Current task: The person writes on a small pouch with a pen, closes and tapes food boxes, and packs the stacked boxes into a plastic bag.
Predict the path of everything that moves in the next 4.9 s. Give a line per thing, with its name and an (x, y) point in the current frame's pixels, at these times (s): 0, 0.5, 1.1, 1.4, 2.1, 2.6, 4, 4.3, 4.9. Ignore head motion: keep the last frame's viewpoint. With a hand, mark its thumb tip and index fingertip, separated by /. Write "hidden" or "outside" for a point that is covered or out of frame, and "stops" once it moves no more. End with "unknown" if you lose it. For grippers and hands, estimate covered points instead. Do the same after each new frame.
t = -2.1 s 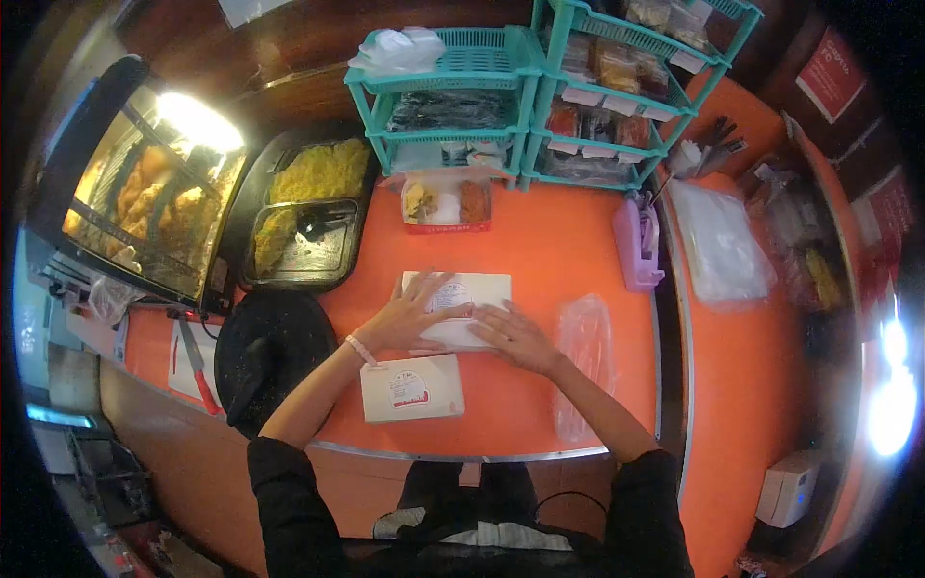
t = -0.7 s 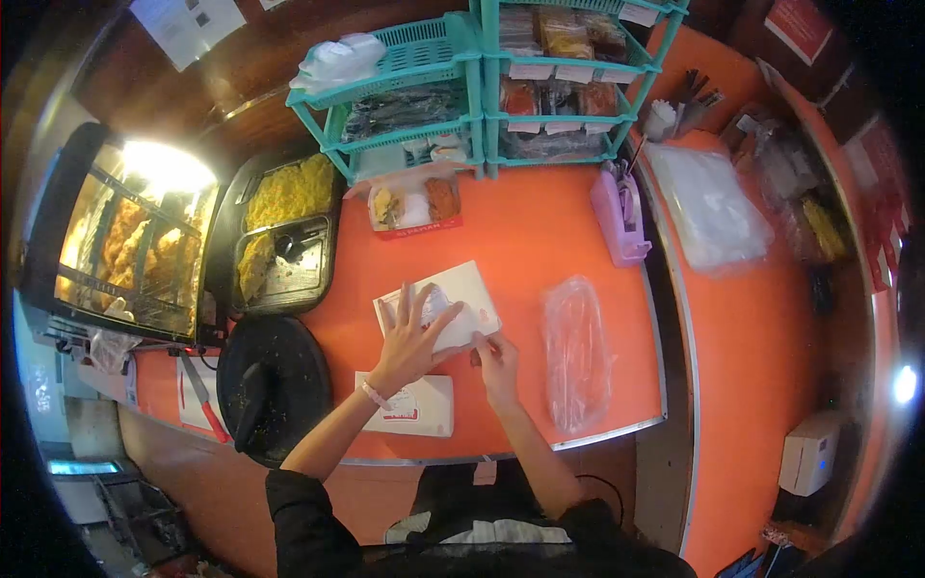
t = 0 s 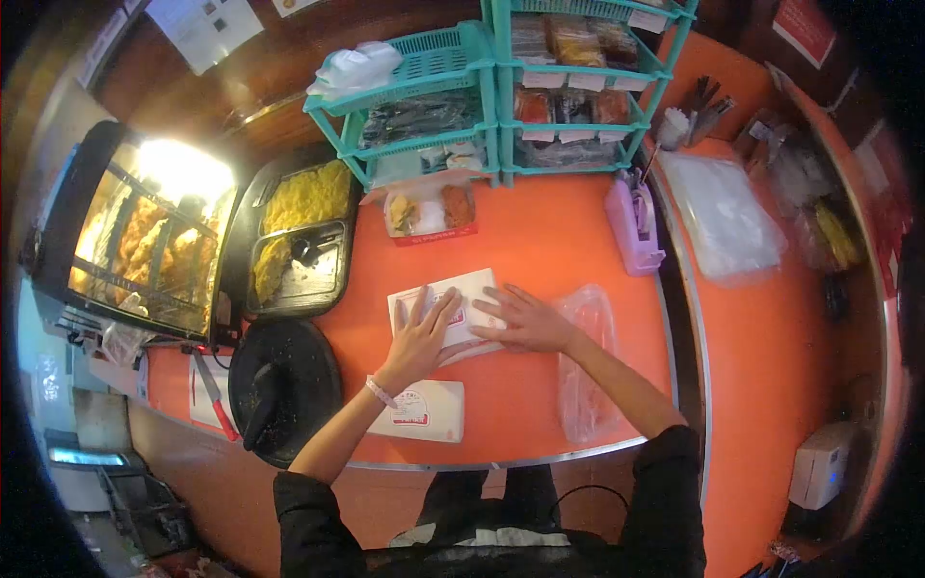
white and red food box: (445, 312) (444, 312) (456, 318) (458, 310) (442, 303) (441, 291) (467, 336) stops
left hand: (463, 347)/(458, 296) (455, 351)/(460, 297) (455, 361)/(467, 300) (453, 345)/(465, 288) (402, 340)/(426, 313) (416, 334)/(426, 304) (461, 369)/(454, 321) stops
right hand: (506, 344)/(473, 327) (502, 345)/(476, 337) (520, 340)/(490, 340) (513, 326)/(482, 313) (509, 313)/(477, 301) (487, 307)/(462, 274) (496, 359)/(500, 289) (494, 356)/(497, 300) (484, 310)/(482, 305)

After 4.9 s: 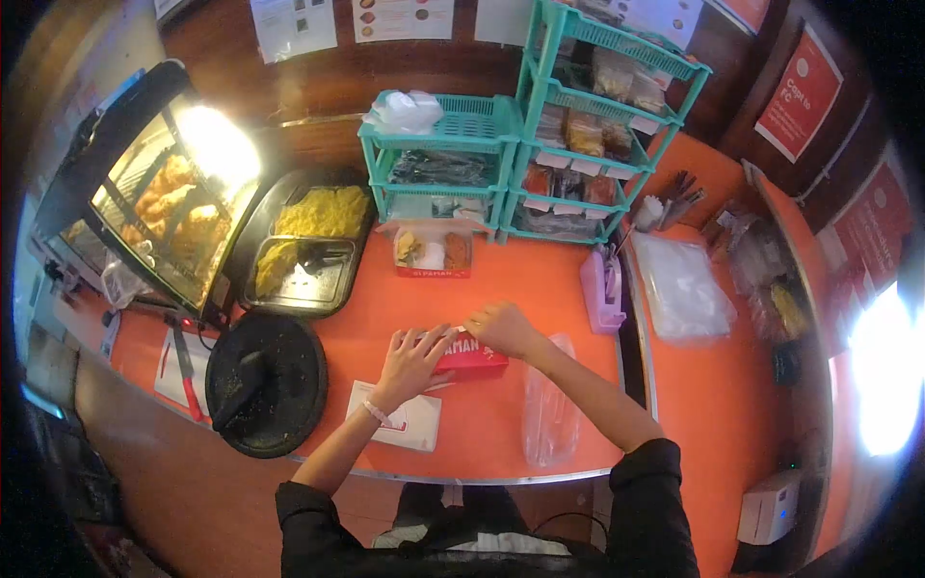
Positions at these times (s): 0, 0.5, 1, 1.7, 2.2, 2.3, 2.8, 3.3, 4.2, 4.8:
white and red food box: (462, 354) (456, 353) (457, 348) (463, 339) (463, 338) (464, 339) (448, 345) stops
left hand: (452, 373)/(454, 330) (450, 371)/(453, 327) (455, 374)/(453, 341) (456, 360)/(451, 328) (458, 358)/(445, 329) (455, 361)/(444, 330) (453, 361)/(437, 331) (450, 361)/(438, 324) (433, 393)/(444, 382) (394, 236)/(391, 217)
right hand: (476, 334)/(476, 330) (486, 329)/(485, 323) (496, 351)/(500, 334) (616, 318)/(617, 321) (597, 337)/(596, 339) (558, 334)/(560, 332) (456, 324)/(471, 329) (463, 337)/(494, 335) (479, 353)/(498, 328) (478, 237)/(479, 214)

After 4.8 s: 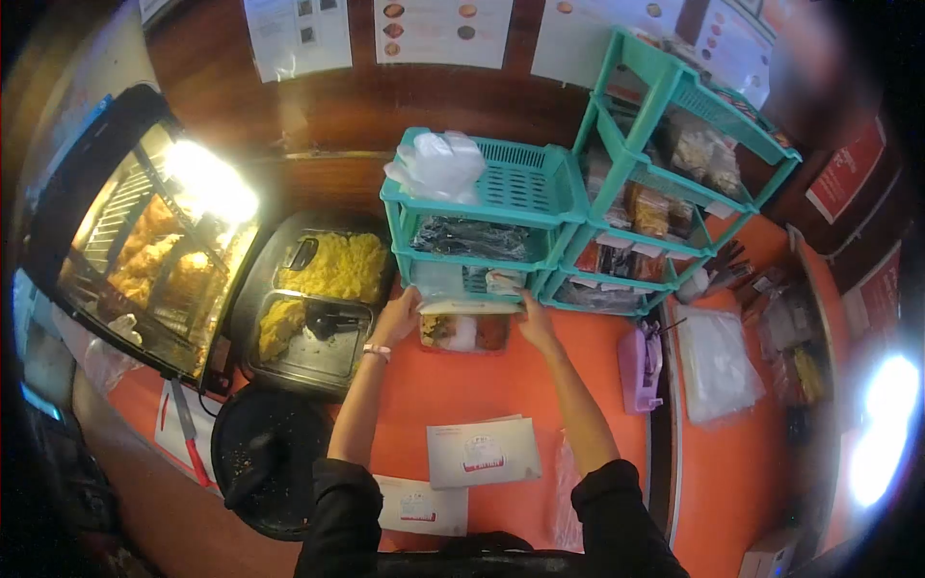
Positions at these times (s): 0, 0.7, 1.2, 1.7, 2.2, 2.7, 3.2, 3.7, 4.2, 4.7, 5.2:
white and red food box with rice and chicken: (467, 325) (471, 364) (474, 367) (471, 362) (470, 359) (480, 351) (492, 341) (497, 331) stops
left hand: (419, 311)/(416, 287) (443, 355)/(433, 346) (436, 397)/(464, 357) (452, 395)/(472, 359) (453, 387)/(478, 362) (467, 376)/(490, 365) (479, 369)/(503, 352) (489, 358)/(508, 336) (493, 356)/(507, 332) (482, 364)/(511, 345) (490, 364)/(500, 336)
right hand: (515, 313)/(518, 287) (496, 391)/(513, 349) (493, 404)/(474, 360) (486, 398)/(473, 365) (494, 387)/(471, 368) (657, 396)/(666, 392) (652, 414)/(653, 416) (623, 409)/(625, 405) (531, 337)/(565, 317) (528, 327)/(561, 311) (509, 334)/(514, 332)

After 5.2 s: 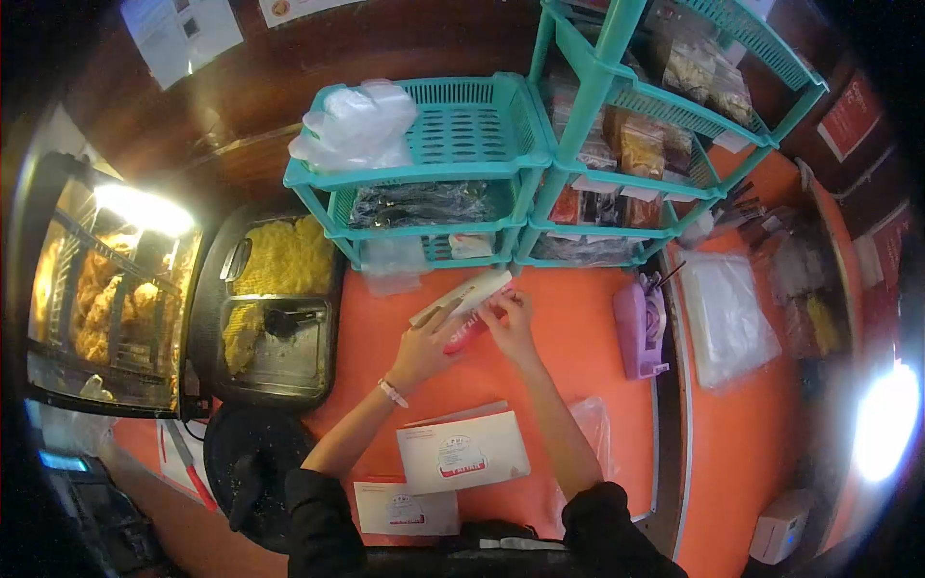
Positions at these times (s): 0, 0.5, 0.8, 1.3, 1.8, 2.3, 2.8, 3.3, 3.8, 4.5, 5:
white and red food box: (462, 452) (462, 452) (462, 452) (462, 452) (462, 452) (462, 452) (462, 452) (460, 460) hidden hidden (548, 478)
white and red food box with rice and chicken: (462, 308) (463, 309) (466, 308) (477, 322) (494, 379) (457, 455) (457, 449) (449, 427) (602, 480) (575, 471) (581, 456)
clear plastic bag: (590, 445) (590, 445) (590, 445) (590, 445) (590, 445) (590, 445) (590, 445) (590, 445) hidden hidden (551, 504)
left hand: (459, 349)/(465, 316) (461, 354)/(465, 319) (459, 346)/(466, 299) (455, 365)/(457, 308) (431, 434)/(455, 409) (409, 483)/(394, 444) (363, 467)/(393, 439) (395, 434)/(414, 420) (570, 398)/(579, 395) (599, 427)/(595, 420) (547, 425)/(545, 406)
right hand: (478, 311)/(485, 306) (473, 310)/(488, 312) (481, 320)/(510, 312) (504, 313)/(511, 313) (554, 387)/(554, 351) (507, 450)/(524, 411) (586, 445)/(576, 421) (532, 437)/(518, 408) (613, 551)/(604, 517) (592, 505)/(599, 500) (569, 514)/(586, 507)

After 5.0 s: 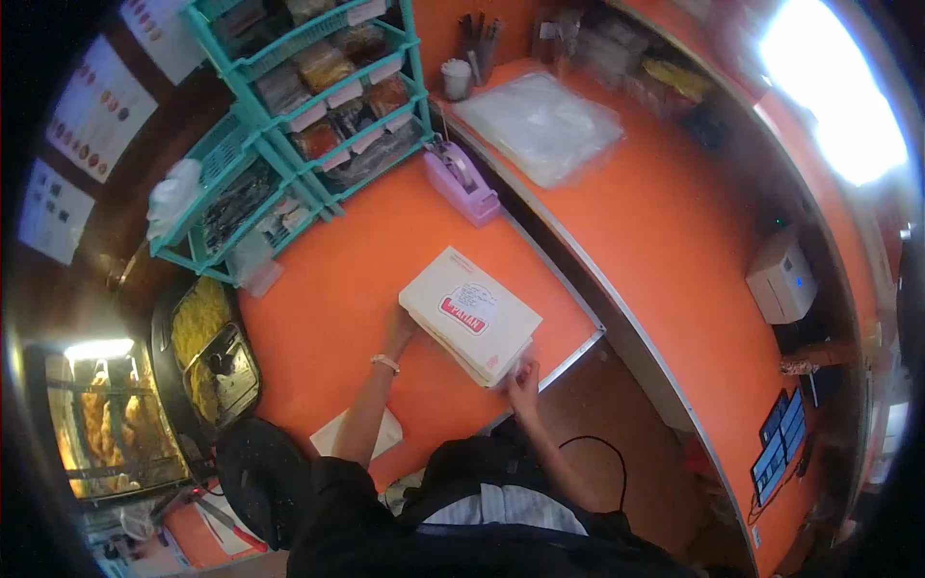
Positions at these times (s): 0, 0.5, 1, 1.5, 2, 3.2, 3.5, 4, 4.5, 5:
clear plastic bag: (484, 373) (460, 357) (469, 351) (462, 358) (466, 347) (458, 360) (449, 347) (454, 366) (428, 387) (405, 390)
left hand: (419, 303)/(413, 290) (397, 284)/(403, 276) (435, 266)/(444, 265) (406, 293)/(408, 294) (433, 258)/(436, 253) (413, 260)/(415, 261) (395, 311)/(390, 290) (382, 289)/(381, 278) (336, 356)/(326, 322) (322, 376)/(322, 345)
right hand: (505, 372)/(520, 357) (527, 363)/(528, 361) (543, 339)/(536, 336) (510, 373)/(525, 354) (539, 332)/(535, 317) (499, 383)/(509, 330) (473, 366)/(474, 328) (545, 349)/(548, 331) (488, 323)/(521, 267) (385, 460)/(322, 443)

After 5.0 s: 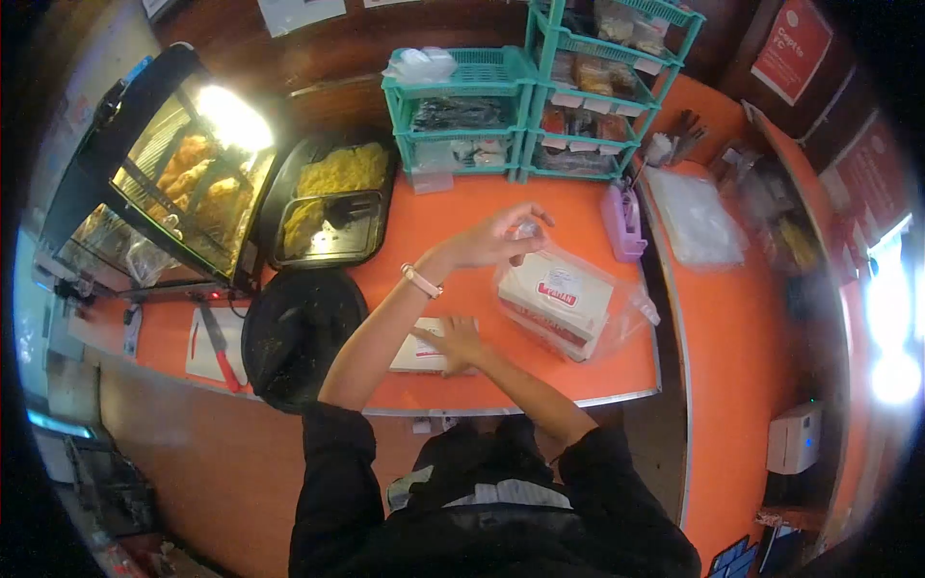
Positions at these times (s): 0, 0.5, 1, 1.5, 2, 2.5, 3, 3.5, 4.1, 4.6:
small white and red food box: (431, 345) (515, 332) (559, 271) (573, 272) (589, 282) (563, 287) (577, 284) stops
clear plastic bag: (567, 306) (601, 289) (543, 327) (557, 319) (559, 311) (574, 289) (570, 255) (537, 224) (522, 217) (522, 217)
thin clear plastic glove: hidden hidden hidden hidden hidden hidden hidden (425, 55) (444, 32) (468, 33)
left hand: (546, 247)/(551, 231) (518, 225)/(529, 215) (521, 214)/(531, 194) (546, 246)/(561, 213) (527, 255)/(549, 226) (531, 231)/(551, 195) (527, 209)/(540, 178) (512, 219)/(532, 188) (458, 164)/(459, 146) (463, 50)/(442, 35)
right hand: (447, 379)/(409, 328) (552, 407)/(532, 289) (573, 320)/(582, 245) (595, 306)/(574, 237) (601, 316)/(591, 248) (527, 283)/(512, 249) (522, 264)/(522, 256) (454, 68)/(462, 69) (466, 29)/(466, 31) (487, 11)/(481, 10)

